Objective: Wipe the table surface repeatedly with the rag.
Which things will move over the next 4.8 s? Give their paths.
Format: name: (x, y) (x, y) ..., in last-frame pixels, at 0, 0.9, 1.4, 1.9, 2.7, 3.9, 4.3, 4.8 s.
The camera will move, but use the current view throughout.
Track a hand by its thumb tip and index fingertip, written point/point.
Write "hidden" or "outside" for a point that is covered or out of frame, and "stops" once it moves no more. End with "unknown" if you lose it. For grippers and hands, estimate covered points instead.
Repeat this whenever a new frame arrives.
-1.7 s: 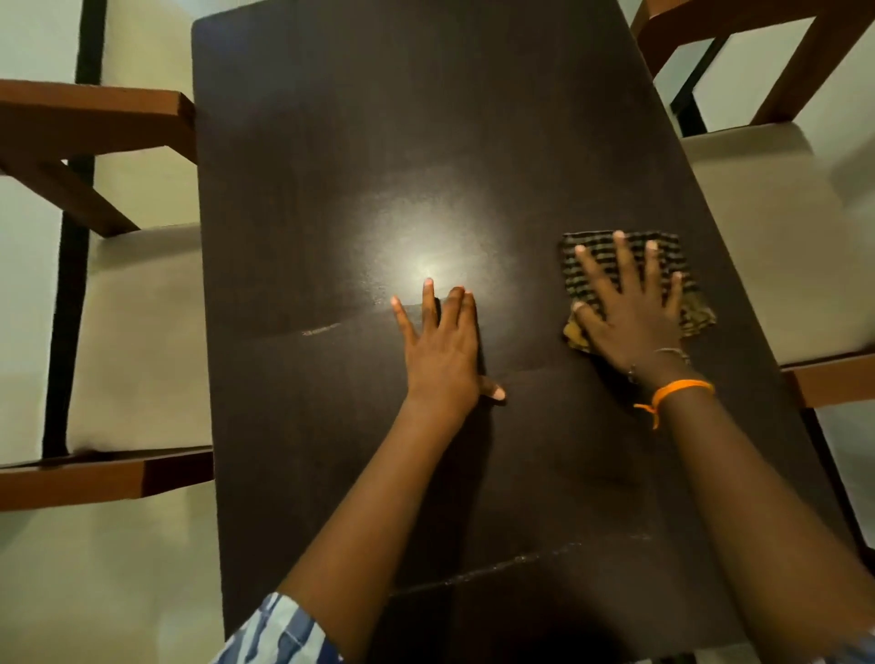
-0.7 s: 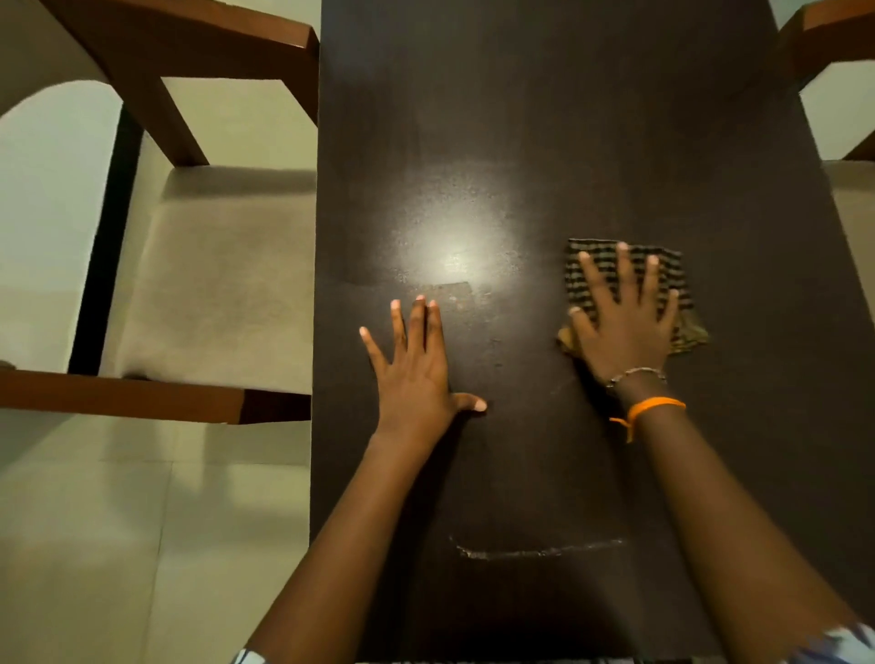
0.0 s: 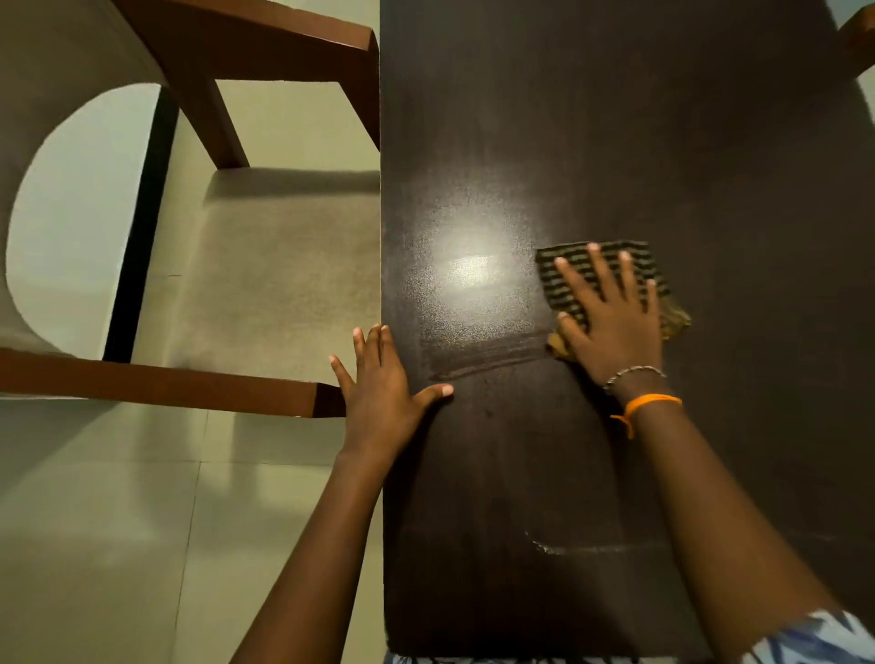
checkered rag: (607, 296) (415, 277) (568, 332) (494, 357) (587, 371) (572, 362) (776, 363) (757, 351)
left hand: (452, 378)/(380, 317) (365, 398)/(374, 366) (383, 422)/(376, 384) (384, 432)/(381, 385) (384, 450)/(381, 406) (530, 430)/(516, 361) (654, 453)/(640, 373) (682, 471)/(643, 381)
right hand: (563, 317)/(565, 262) (381, 305)/(368, 254) (528, 361)/(525, 305) (445, 381)/(452, 329) (529, 378)/(547, 327) (523, 398)/(523, 343) (731, 396)/(717, 333) (693, 372)/(717, 310)

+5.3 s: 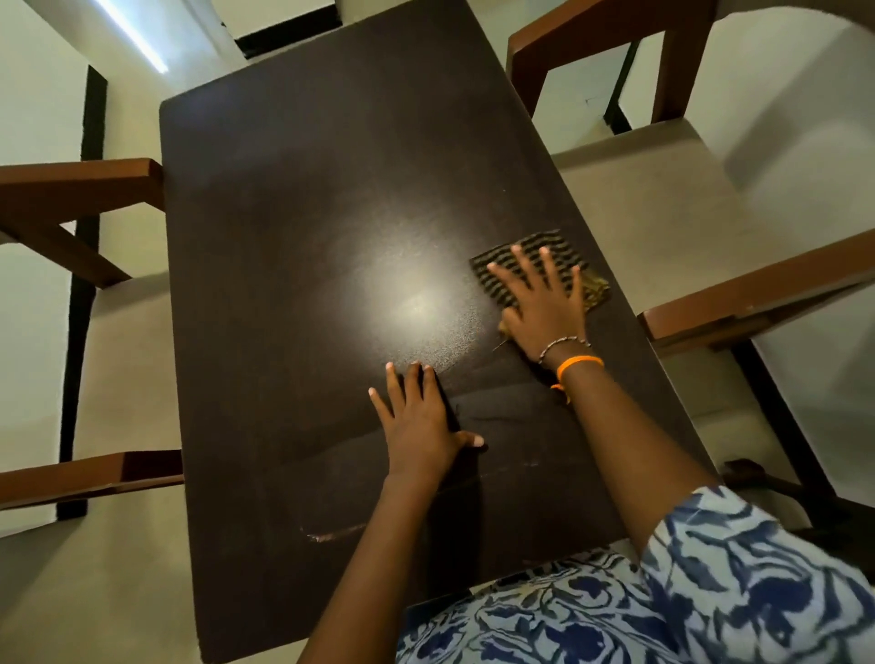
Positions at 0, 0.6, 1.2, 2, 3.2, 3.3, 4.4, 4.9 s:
checkered rag: (539, 279) (579, 300) (581, 293) (587, 367) (475, 377) (407, 398) (248, 464) (389, 419)
left hand: (483, 431)/(425, 355) (461, 456)/(419, 358) (471, 456)/(426, 358) (474, 454)/(426, 357) (410, 465)/(364, 395) (374, 468)/(339, 407) (193, 535)/(172, 488) (186, 564)/(191, 517)
right hand: (509, 310)/(497, 264) (548, 338)/(538, 287) (530, 315)/(537, 261) (551, 401)/(539, 345) (445, 425)/(435, 365) (380, 452)/(360, 394) (231, 520)/(202, 470) (364, 455)/(370, 394)

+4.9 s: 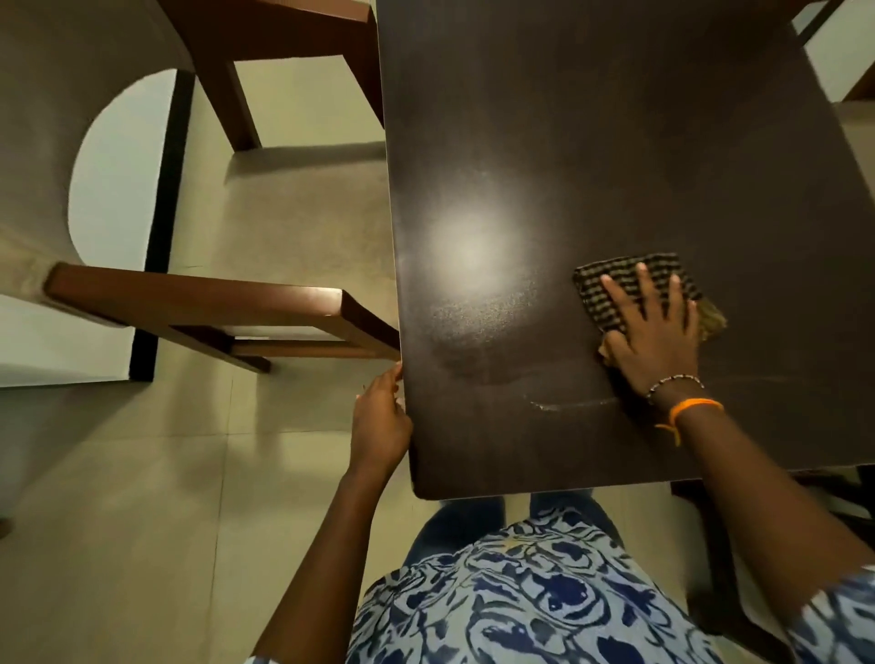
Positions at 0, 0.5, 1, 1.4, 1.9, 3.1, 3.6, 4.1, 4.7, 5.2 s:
checkered rag: (643, 301) (440, 312) (432, 311) (464, 365) (577, 377) (457, 401) (812, 382) (639, 342) outside (844, 194)
left hand: (402, 399)/(404, 360) (383, 413)/(398, 367) (390, 421)/(400, 395) (401, 433)/(403, 402) (399, 444)/(405, 417) (411, 436)/(384, 400) (575, 401)/(566, 345) (588, 368)/(585, 317) (755, 367)/(738, 307) (782, 352)/(759, 300)
right hand: (610, 330)/(610, 277) (399, 348)/(400, 291) (399, 348)/(385, 300) (438, 407)/(427, 362) (527, 384)/(542, 334) (421, 437)/(409, 392) (762, 391)/(787, 340) (601, 385)/(587, 342) (850, 354)/(870, 300) (803, 216)/(806, 168)

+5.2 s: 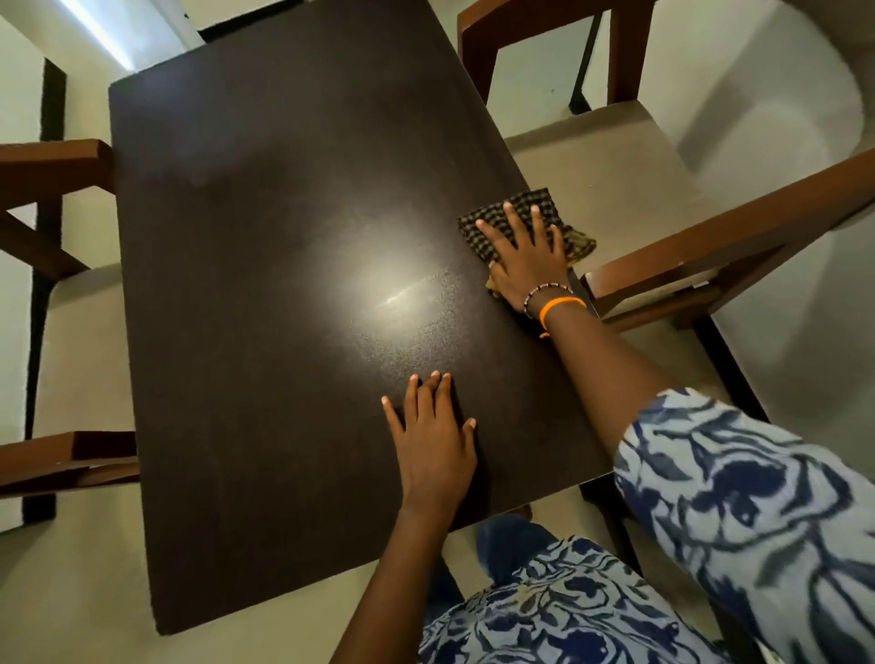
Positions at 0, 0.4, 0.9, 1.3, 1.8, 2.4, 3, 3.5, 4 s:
checkered rag: (521, 235) (542, 315) (536, 304) (562, 343) (515, 423) (630, 417) (368, 509) (367, 523) (284, 558)
left hand: (471, 410)/(444, 363) (468, 425)/(448, 382) (464, 414)/(444, 367) (488, 439)/(455, 380) (470, 501)/(407, 414) (427, 537)/(381, 448) (311, 610)/(265, 525) (235, 619)/(169, 561) (175, 644)/(139, 595)
right hand: (496, 263)/(484, 220) (531, 362)/(513, 317) (502, 334)/(495, 284) (533, 380)/(519, 323) (476, 463)/(472, 396) (599, 445)/(599, 381) (327, 567)/(321, 496) (352, 568)/(323, 507) (250, 610)/(244, 540)

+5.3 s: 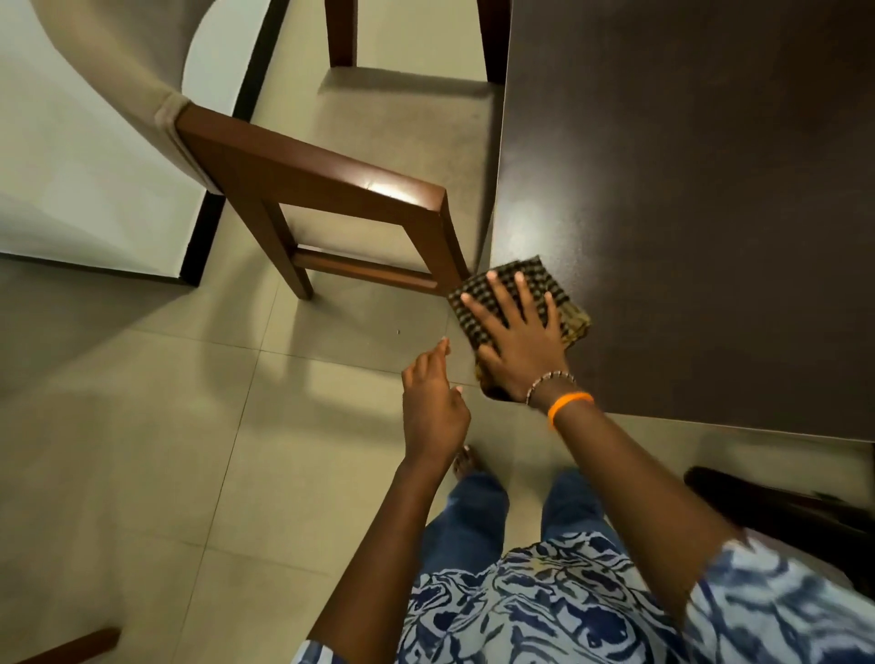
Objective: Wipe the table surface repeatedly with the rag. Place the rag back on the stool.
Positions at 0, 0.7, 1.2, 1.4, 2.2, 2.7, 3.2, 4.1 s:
checkered rag: (517, 309) (651, 364) outside outside outside outside outside outside
left hand: (454, 384)/(443, 335) (582, 385)/(593, 330) (777, 400)/(804, 362) (839, 408)/outside outside outside outside outside
right hand: (478, 343)/(465, 296) (612, 394)/(600, 339) (844, 413)/(848, 353) outside outside outside outside outside

